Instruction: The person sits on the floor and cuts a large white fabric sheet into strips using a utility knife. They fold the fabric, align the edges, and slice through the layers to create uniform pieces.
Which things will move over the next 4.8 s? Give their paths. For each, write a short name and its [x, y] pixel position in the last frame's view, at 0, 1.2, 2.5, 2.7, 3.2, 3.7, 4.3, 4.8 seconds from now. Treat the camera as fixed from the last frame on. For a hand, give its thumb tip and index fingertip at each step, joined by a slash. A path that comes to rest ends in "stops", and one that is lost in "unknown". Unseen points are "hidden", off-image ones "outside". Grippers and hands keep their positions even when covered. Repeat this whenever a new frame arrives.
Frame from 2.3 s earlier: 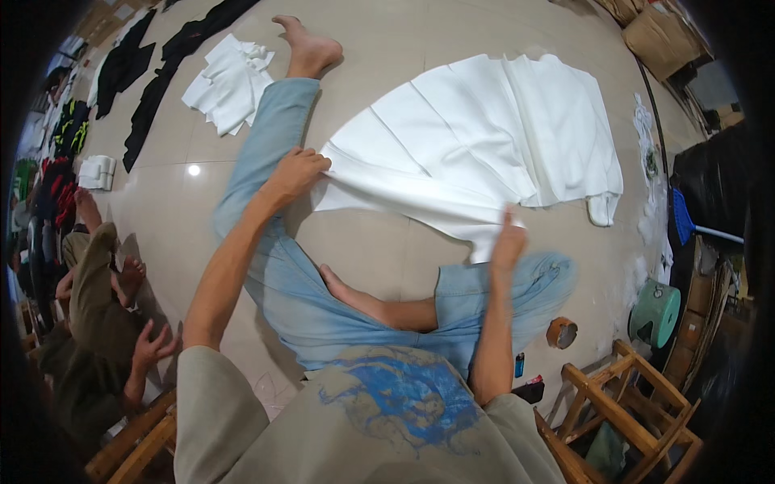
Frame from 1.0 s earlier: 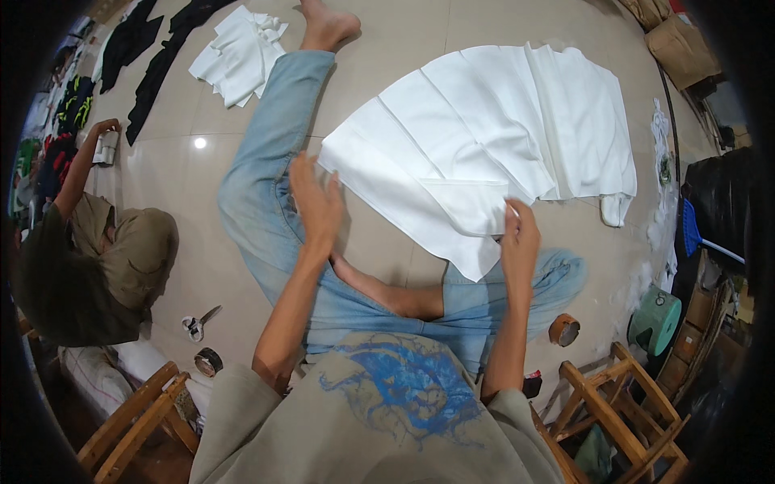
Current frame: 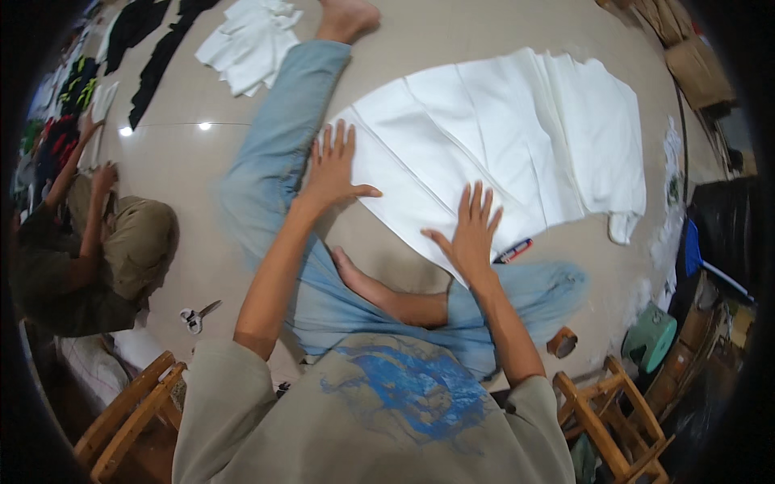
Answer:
large white fabric sheet: [490, 151] [446, 124] [430, 135] [430, 143] [448, 142] [460, 126] [487, 136] [482, 142]
left hand: [378, 188]/[346, 127] [349, 122]/[350, 122] [353, 115]/[350, 113] [362, 119]/[360, 119] [381, 123]/[378, 122] [343, 94]/[348, 95] [286, 53]/[282, 66] [256, 22]/[266, 43]
right hand: [433, 224]/[472, 190] [368, 111]/[363, 109] [357, 93]/[359, 95] [353, 77]/[359, 82] [326, 38]/[328, 48] [392, 124]/[408, 100] [377, 155]/[384, 157] [389, 174]/[396, 171]

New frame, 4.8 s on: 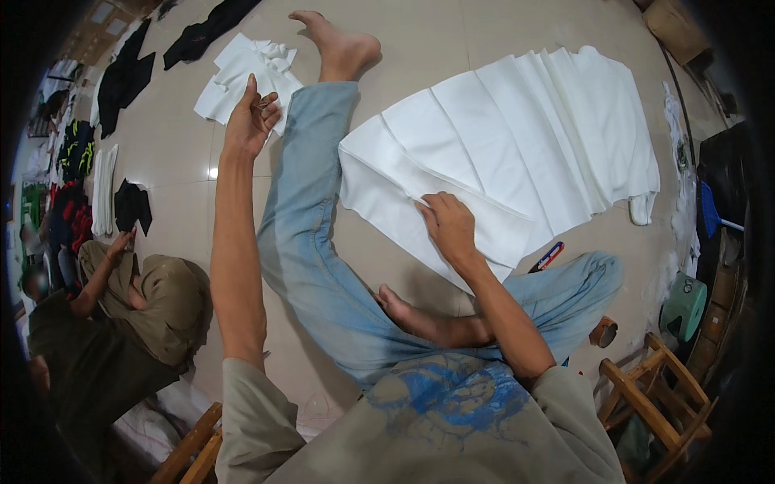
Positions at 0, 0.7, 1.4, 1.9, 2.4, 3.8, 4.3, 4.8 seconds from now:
large white fabric sheet: [503, 157] [506, 159] [541, 169] [538, 168] [499, 217] [429, 198] stops
left hand: [253, 73]/[268, 94] [134, 69]/[135, 74] [420, 208]/[408, 184] [373, 223]/[372, 219] [223, 284]/[227, 281] [296, 266]/[305, 250] [301, 260]/[301, 252] [299, 251]/[300, 246]
right hand: [420, 206]/[426, 201] [442, 223]/[450, 212] [662, 260]/[660, 261] [676, 301]/[674, 307] [646, 278]/[647, 272] [323, 261]/[315, 239] [325, 247]/[328, 239] [324, 242]/[327, 236]

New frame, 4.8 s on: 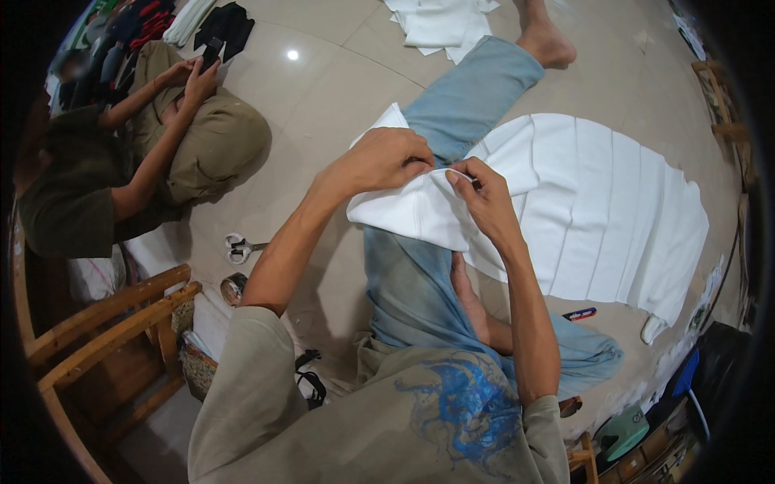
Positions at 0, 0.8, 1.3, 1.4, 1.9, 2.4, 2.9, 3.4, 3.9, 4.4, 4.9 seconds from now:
large white fabric sheet: [557, 206] [557, 206] [558, 206] [558, 206] [557, 207] [556, 206] [556, 205] [569, 206] [574, 208] [594, 209] [554, 208]
left hand: [425, 168]/[426, 164] [424, 167]/[426, 164] [431, 165]/[430, 161] [429, 168]/[429, 164] [429, 157]/[427, 154] [432, 148]/[433, 142] [442, 196]/[422, 125] [444, 209]/[427, 125] [439, 188]/[416, 122] [466, 212]/[458, 189] [411, 250]/[422, 239]
right hand: [451, 176]/[451, 174] [451, 174]/[450, 174] [452, 174]/[449, 174] [452, 173]/[450, 173] [453, 171]/[449, 170] [442, 163]/[438, 161] [456, 135]/[460, 146] [460, 117]/[454, 129] [474, 88]/[472, 102] [442, 82]/[455, 115] [551, 83]/[558, 83]

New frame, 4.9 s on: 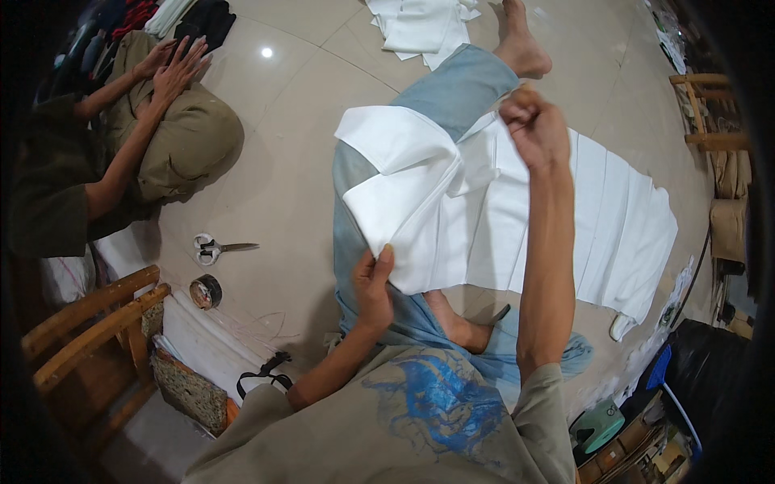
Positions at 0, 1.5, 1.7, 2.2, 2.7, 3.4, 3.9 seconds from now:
large white fabric sheet: [521, 212] [550, 210] stops
left hand: [382, 251]/[392, 241] [479, 185]/[500, 173] [466, 174]/[490, 159] [455, 185]/[481, 169] [402, 121]/[412, 94] [466, 158]/[479, 129] [505, 185]/[508, 148]
right hand: [525, 92]/[532, 93] [592, 418]/[604, 418] [607, 426]/[609, 427] [588, 357]/[583, 354] [599, 337]/[596, 331] [582, 267]/[599, 261] [603, 219]/[619, 214]

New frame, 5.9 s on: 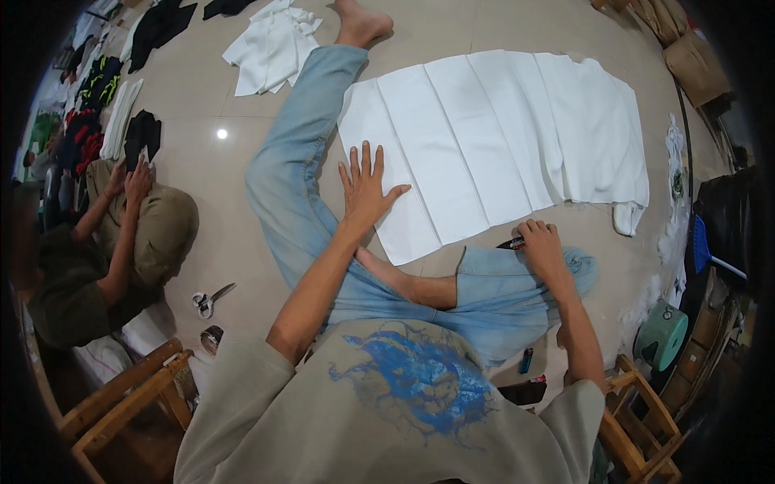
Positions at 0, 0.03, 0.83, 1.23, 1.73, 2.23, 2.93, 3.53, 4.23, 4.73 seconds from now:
red and blue thread snips: [512, 243] [512, 242] [454, 223] [426, 191] [412, 169] [411, 170] [410, 172] [410, 171] [409, 167] [403, 246]
left hand: [408, 190]/[378, 149] [407, 189]/[377, 148] [389, 176]/[372, 144] [402, 165]/[389, 131] [397, 169]/[396, 139] [398, 170]/[397, 139] unknown
right hand: [525, 245]/[521, 235] [526, 243]/[522, 233] [466, 214]/[440, 230] [435, 176]/[408, 196] [415, 154]/[399, 174] [414, 155]/[399, 175] [412, 157]/[398, 178] [410, 154]/[399, 175] [408, 156]/[403, 176] [414, 191]/[415, 187]

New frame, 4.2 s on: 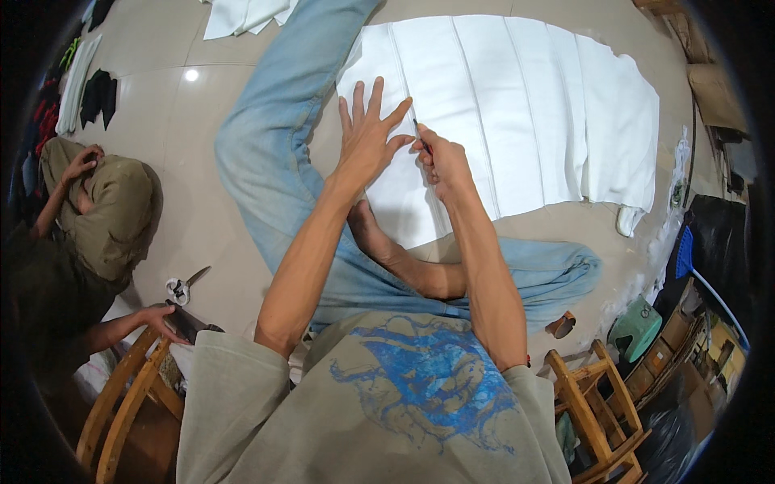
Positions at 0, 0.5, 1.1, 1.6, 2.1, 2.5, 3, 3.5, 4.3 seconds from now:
red and blue thread snips: [423, 139] [409, 233] stops
left hand: [408, 139]/[411, 102] [398, 114]/[382, 81] [403, 123]/[385, 84] [410, 123]/[388, 81] [409, 123]/[388, 82] unknown
right hand: [424, 127]/[415, 151] [432, 174]/[431, 169] [417, 125]/[428, 123] [429, 123]/[434, 125] [428, 120]/[436, 123] [418, 121]/[429, 116] [431, 117]/[434, 123] [422, 119]/[430, 112] [427, 115]/[433, 118]

